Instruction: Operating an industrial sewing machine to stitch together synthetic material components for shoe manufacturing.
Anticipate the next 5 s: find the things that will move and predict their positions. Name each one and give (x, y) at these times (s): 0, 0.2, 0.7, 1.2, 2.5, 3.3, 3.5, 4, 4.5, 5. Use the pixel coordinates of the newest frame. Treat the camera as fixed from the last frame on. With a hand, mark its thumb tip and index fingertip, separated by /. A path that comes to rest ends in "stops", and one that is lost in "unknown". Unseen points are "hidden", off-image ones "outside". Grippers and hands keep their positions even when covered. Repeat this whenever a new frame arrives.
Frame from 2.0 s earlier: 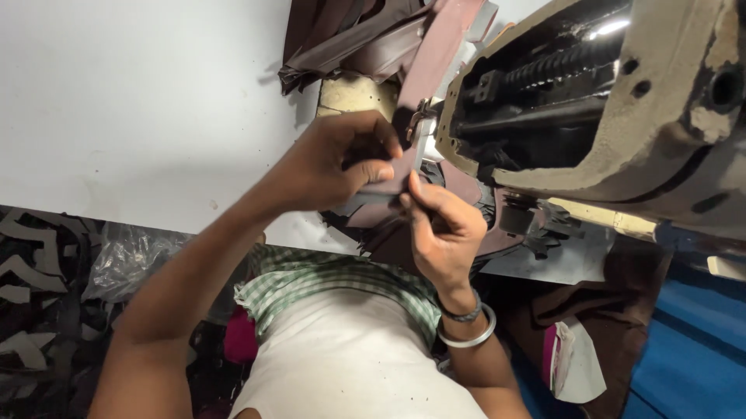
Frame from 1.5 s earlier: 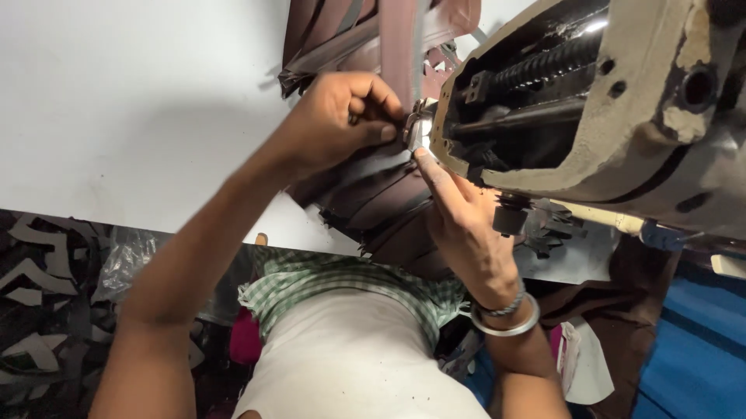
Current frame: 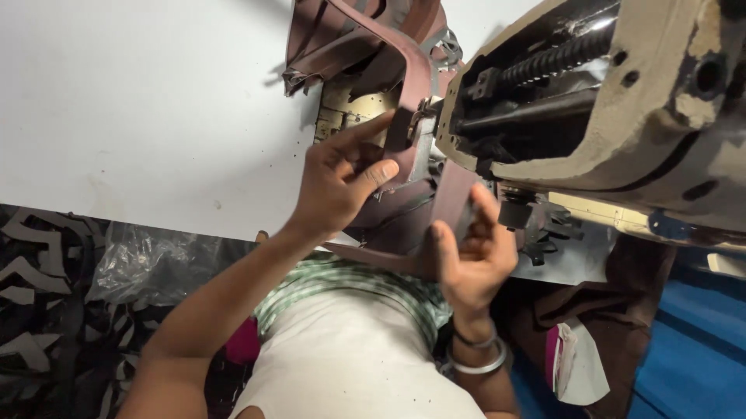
maroon V-shaped strip with grey edging: (415, 64) (418, 56) (412, 36) hidden hidden hidden hidden hidden hidden hidden
maroon V-shaped strip with grey edging: (429, 258) (401, 265) (376, 238) (395, 195) (399, 127) (414, 89) (418, 80) (417, 55) hidden hidden
maroon V-shaped strip with grey edging: hidden hidden hidden hidden hidden (466, 264) (412, 256) (380, 237) (392, 198) (394, 144)
left hand: (392, 167)/(391, 113) (396, 146)/(396, 95) (399, 134)/(384, 87) (388, 188)/(381, 161) (389, 169)/(388, 139) (387, 180)/(381, 129) (389, 154)/(391, 103) (396, 140)/(390, 93) (388, 190)/(379, 182) (398, 129)/(404, 113)
right hand: (435, 223)/(479, 188) (400, 235)/(427, 197) (384, 218)/(407, 181) (406, 211)/(409, 192) (384, 220)/(404, 186) (475, 202)/(512, 187) (410, 236)/(432, 203) (391, 211)/(408, 180) (404, 215)/(405, 197) (431, 179)/(420, 153)

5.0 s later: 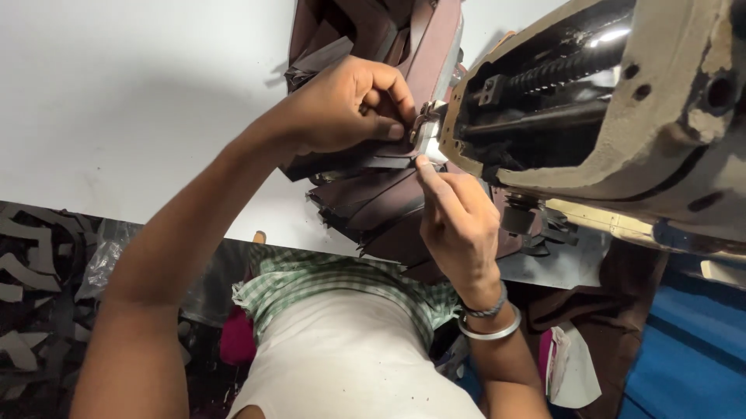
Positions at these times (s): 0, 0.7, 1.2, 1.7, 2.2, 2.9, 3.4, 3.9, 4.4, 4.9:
maroon V-shaped strip with grey edging: (399, 149) (399, 134) (414, 98) (420, 61) (424, 40) hidden hidden hidden hidden hidden
maroon V-shaped strip with grey edging: hidden hidden hidden (431, 253) (386, 248) (398, 186) (404, 138) (404, 127) (408, 102) (418, 80)
left hand: (402, 134)/(408, 119) (392, 167)/(386, 147) (387, 226)/(383, 174) (390, 171)/(391, 124) (399, 151)/(392, 95) (390, 181)/(389, 167) (404, 129)/(407, 113) (396, 169)/(387, 139) (385, 223)/(378, 168) (391, 165)/(392, 109)
right hand: (434, 184)/(424, 159) (387, 212)/(413, 178) (484, 194)/(511, 193) (420, 245)/(451, 217) (395, 220)/(414, 189) (408, 206)/(409, 189) (450, 187)/(431, 150) (392, 223)/(410, 193) (460, 164)/(464, 150) (459, 226)/(492, 218)

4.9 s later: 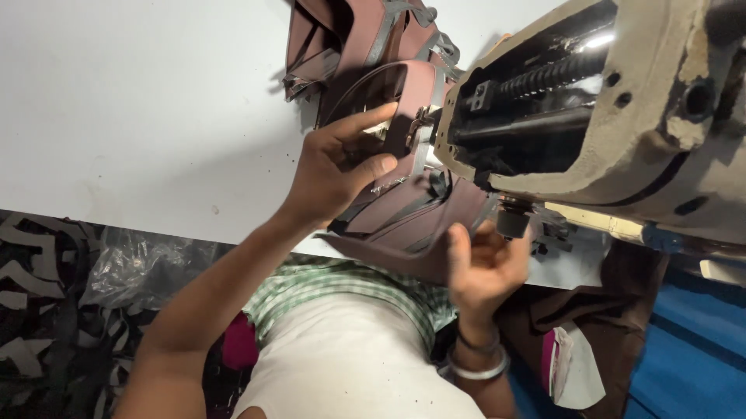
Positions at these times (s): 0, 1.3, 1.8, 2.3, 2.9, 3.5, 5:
maroon V-shaped strip with grey edging: (434, 265) (395, 195) (407, 139) (397, 126) (409, 98) (424, 58) (373, 60)
maroon V-shaped strip with grey edging: hidden hidden hidden hidden hidden (431, 247) (394, 247)
left hand: (392, 161)/(393, 105) (388, 186)/(390, 174) (403, 127)/(414, 115) (397, 155)/(398, 132) (386, 228)/(378, 180) (390, 156)/(391, 111) (412, 161)/(411, 123)
right hand: (460, 222)/(494, 214) (404, 215)/(410, 192) (445, 188)/(430, 155) (389, 206)/(413, 165) (496, 188)/(505, 182) (434, 231)/(458, 204) (405, 202)/(424, 167)

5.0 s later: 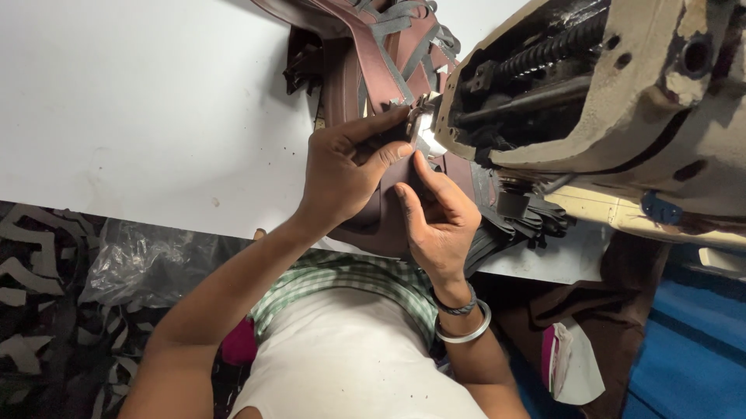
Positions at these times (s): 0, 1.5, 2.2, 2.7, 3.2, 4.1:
maroon V-shaped strip with grey edging: (389, 235) (398, 146) (393, 121) (398, 106) (413, 57) (427, 54)
left hand: (406, 148)/(405, 111) (397, 130)/(400, 117) (396, 152)/(397, 128) (384, 184)/(379, 138) (385, 160)/(386, 110) (375, 245)/(391, 227)
right hand: (399, 190)/(418, 155) (426, 179)/(420, 154) (399, 194)/(415, 157) (390, 224)/(401, 198) (404, 211)/(402, 190) (530, 246)/(552, 230)

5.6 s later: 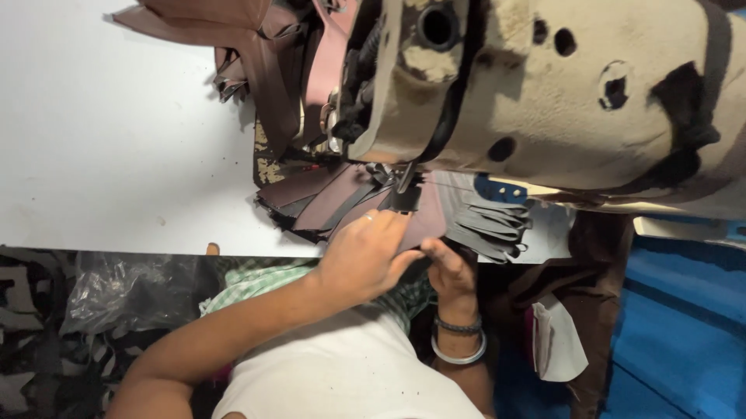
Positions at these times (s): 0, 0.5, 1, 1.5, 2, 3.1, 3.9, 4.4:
stack of maroon V-shaped strips: (429, 219) (508, 277) (510, 278) (434, 231) (426, 242) (529, 311) (529, 310) (516, 297)
small bunch of maroon V-shaped strips: (332, 198) (360, 197) (363, 193) (390, 234) (395, 236) hidden hidden hidden
left hand: (416, 256)/(404, 221) (363, 213)/(335, 169) (377, 223)/(363, 181) (407, 273)/(401, 219) (419, 281)/(403, 225) (431, 240)/(445, 195) (389, 220)/(376, 158) (379, 219)/(368, 163)
right hand: (429, 242)/(435, 225) (523, 285)/(495, 255) (521, 290)/(495, 256) (434, 263)/(445, 239) (469, 276)/(463, 248) (507, 290)/(504, 288) (506, 297)/(507, 299) (496, 277)/(494, 283)

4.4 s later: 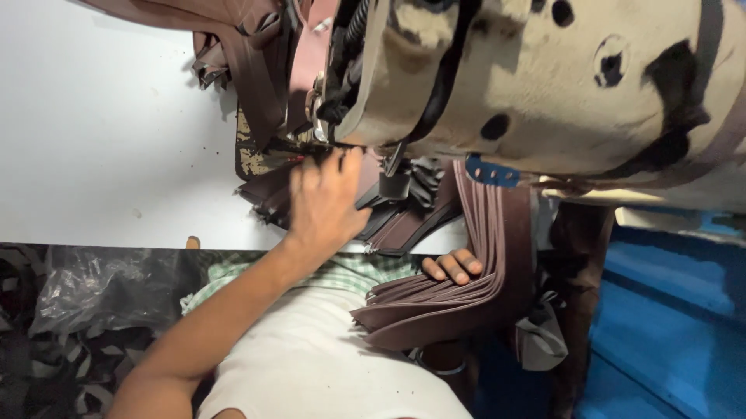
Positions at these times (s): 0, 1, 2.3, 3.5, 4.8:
stack of maroon V-shaped strips: (499, 289) (414, 201) (303, 196) stops
maroon V-shaped strip with grey edging: hidden hidden (358, 252) (256, 230) (243, 126)
left hand: (364, 213)/(352, 156) (398, 220)/(387, 184) (310, 263)/(311, 252) (254, 143)/(254, 109) (254, 122)/(262, 105)
right hand: (482, 269)/(479, 275) (470, 225)/(517, 207) (385, 212)/(406, 178) (271, 237)/(284, 197) (321, 161)/(269, 115)

